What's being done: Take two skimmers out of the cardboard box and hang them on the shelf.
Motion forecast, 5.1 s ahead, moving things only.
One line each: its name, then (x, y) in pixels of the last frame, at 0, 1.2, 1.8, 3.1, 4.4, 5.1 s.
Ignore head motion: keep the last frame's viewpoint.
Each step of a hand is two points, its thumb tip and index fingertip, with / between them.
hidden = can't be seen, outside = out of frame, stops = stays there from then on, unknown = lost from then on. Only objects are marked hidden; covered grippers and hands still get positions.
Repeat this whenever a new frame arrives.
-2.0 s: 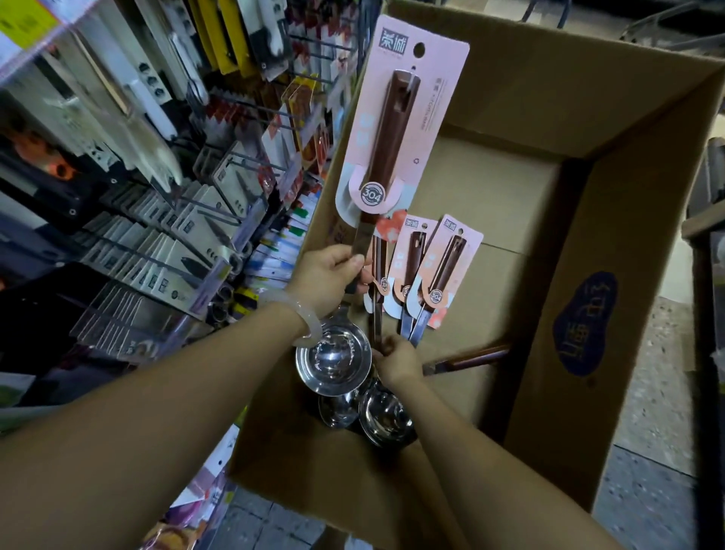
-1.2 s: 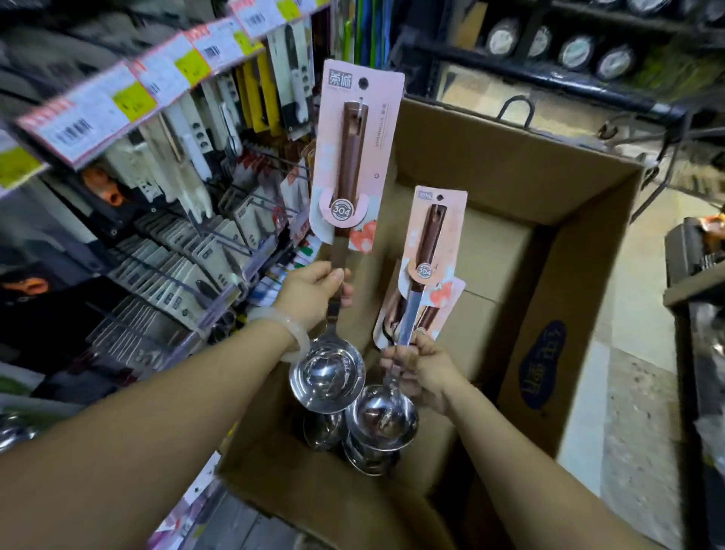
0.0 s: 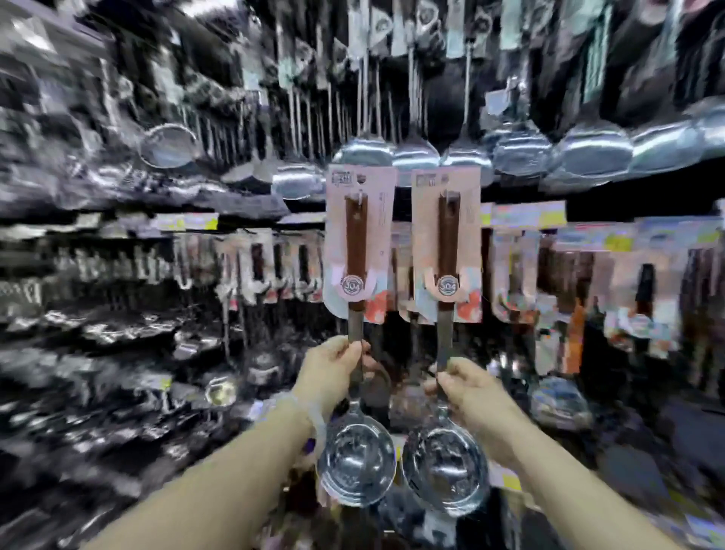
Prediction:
steel skimmer with pink card: (356, 331) (120, 147) (120, 140) (127, 137) (171, 106) (184, 120)
steel skimmer with pink card: (445, 331) (183, 114) (194, 100) (228, 122) (206, 119) hidden
left hand: (356, 346)/(367, 354) (132, 145)/(140, 147) (141, 140)/(147, 143) (147, 133)/(153, 136) (197, 96)/(197, 103) (213, 115)/(208, 120)
right hand: (437, 379)/(428, 379) (186, 131)/(175, 134) (195, 121)/(187, 123) (232, 142)/(228, 145) (182, 178)/(194, 146) (184, 184)/(200, 156)

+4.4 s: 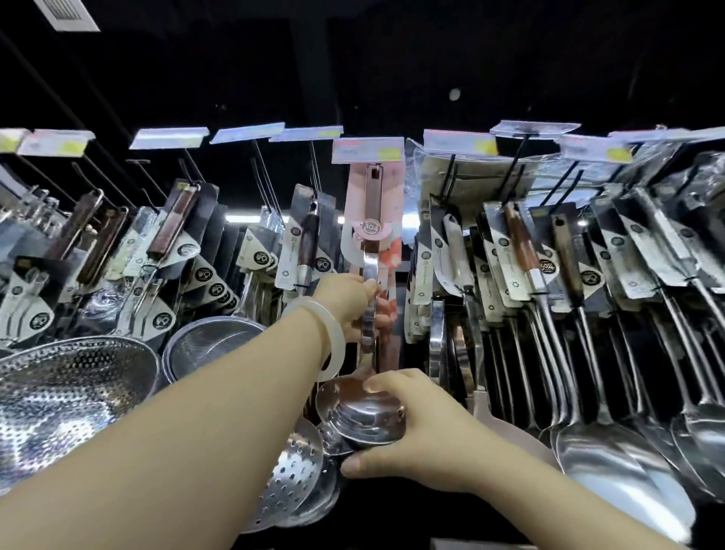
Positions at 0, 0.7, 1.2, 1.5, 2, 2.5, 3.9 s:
steel skimmer with pink card: (369, 289) (360, 318) (366, 330) (369, 332) (359, 334) (373, 330) hidden
left hand: (375, 282)/(386, 293) (368, 317)/(375, 325) (365, 333)/(363, 331) (374, 346)/(366, 335) (367, 393)/(360, 345) (597, 386)/(566, 319) unknown
right hand: (336, 463)/(351, 371) (327, 481)/(342, 392) (333, 485)/(367, 458) (348, 494)/(375, 455) (338, 482)/(355, 429) (606, 486)/(572, 420) unknown

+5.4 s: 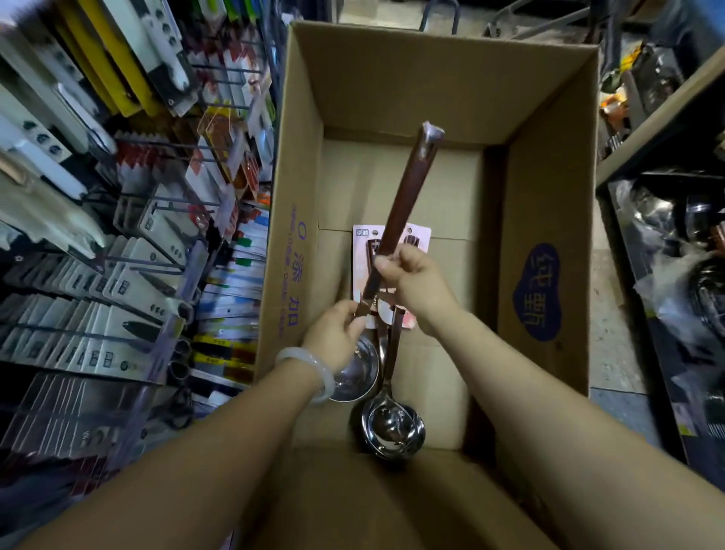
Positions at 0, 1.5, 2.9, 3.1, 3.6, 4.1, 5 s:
steel skimmer with bare brown handle: (376, 276) (338, 244) hidden hidden hidden hidden hidden
steel skimmer with pink card: (395, 329) (445, 249) hidden hidden hidden hidden hidden
left hand: (364, 312)/(368, 305) (336, 289)/(355, 286) unknown
right hand: (376, 261)/(390, 270) (440, 275)/(431, 281) unknown

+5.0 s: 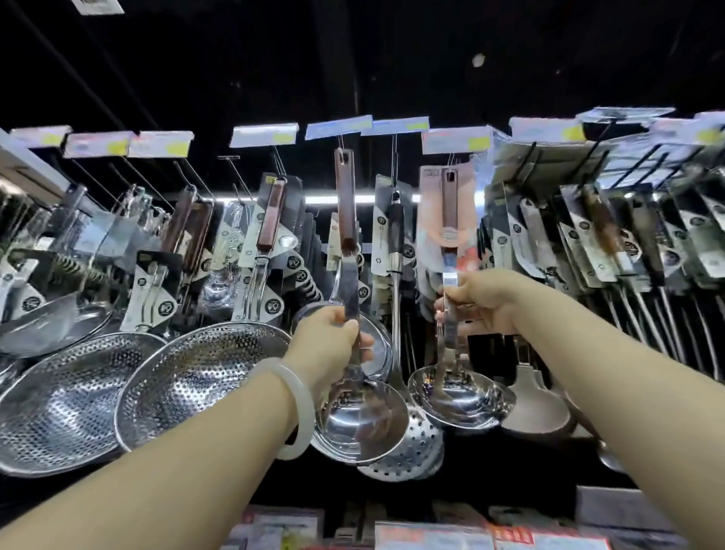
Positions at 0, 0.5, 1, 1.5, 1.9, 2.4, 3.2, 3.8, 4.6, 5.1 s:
steel skimmer with bare brown handle: (351, 297) (367, 299) (364, 307) (375, 305) (368, 304) (374, 306) (378, 314) (384, 316) (395, 320) (452, 286)
steel skimmer with pink card: (450, 289) (452, 283) (469, 286) (471, 280) (466, 279) (480, 275) (478, 274) (475, 297) (459, 305) (473, 301)
left hand: (352, 320)/(366, 315) (367, 321)/(370, 311) (366, 327)/(374, 322) (374, 323)/(381, 318) (369, 326)/(371, 316) (376, 327)/(374, 317) (382, 334)/(391, 331) (386, 337)/(386, 326) (396, 341)/(396, 332) (456, 305)/(465, 300)
right hand: (443, 294)/(436, 297) (444, 285)/(439, 286) (459, 290)/(454, 294) (462, 278)/(457, 280) (459, 280)/(456, 282) (470, 271)/(464, 273) (469, 277)/(463, 279) (470, 300)/(463, 304) (436, 321)/(467, 295) (459, 406)/(459, 337)

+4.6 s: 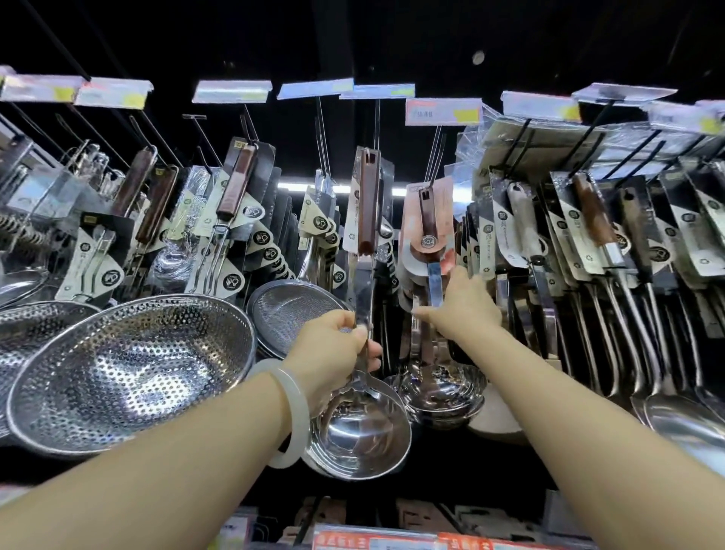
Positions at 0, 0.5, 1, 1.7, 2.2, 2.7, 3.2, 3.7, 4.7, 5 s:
steel skimmer with bare brown handle: (362, 301) (428, 266) (461, 267) (451, 261) (458, 260) (443, 274) (440, 284) (445, 282) hidden hidden
steel skimmer with pink card: (435, 289) (447, 280) (447, 280) (447, 280) (447, 280) (447, 280) (447, 280) (447, 280) hidden hidden
left hand: (362, 323)/(364, 315) (431, 287)/(441, 282) (456, 285)/(453, 277) (445, 280)/(456, 273) (450, 273)/(466, 271) (436, 296)/(451, 298) (435, 303)/(446, 308) (441, 342)/(429, 318) unknown
right hand: (410, 306)/(446, 281) (423, 396)/(430, 320) (464, 429)/(476, 414) (461, 423)/(444, 403) (477, 403)/(489, 401) (439, 404)/(447, 405) (431, 402)/(441, 399) (444, 416)/(431, 383) unknown

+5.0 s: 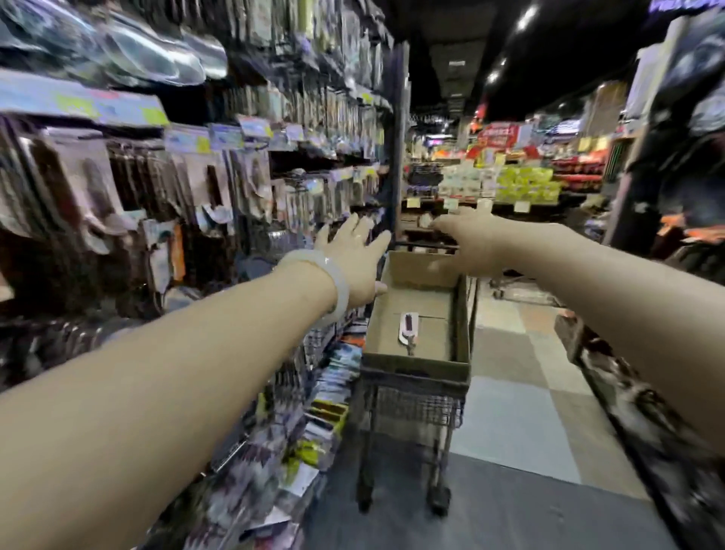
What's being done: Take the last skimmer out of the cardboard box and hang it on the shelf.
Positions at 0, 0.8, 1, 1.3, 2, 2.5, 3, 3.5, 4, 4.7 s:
steel skimmer with pink card: (410, 345) (410, 345) (410, 345) (410, 345) (411, 345) (409, 278) (377, 213) (266, 185) outside hidden
left hand: (387, 280)/(388, 224) (412, 286)/(408, 266) (409, 294)/(405, 282) (408, 322)/(402, 316) (405, 346)/(398, 346) (412, 309)/(406, 308) (382, 264)/(380, 253) (299, 291)/(291, 268) (51, 521)/outside unknown
right hand: (424, 265)/(432, 225) (420, 281)/(425, 269) (416, 286)/(422, 283) (417, 311)/(421, 313) (410, 353)/(410, 346) (408, 286)/(411, 283) (378, 222)/(381, 222) (268, 203)/(258, 206) outside unknown

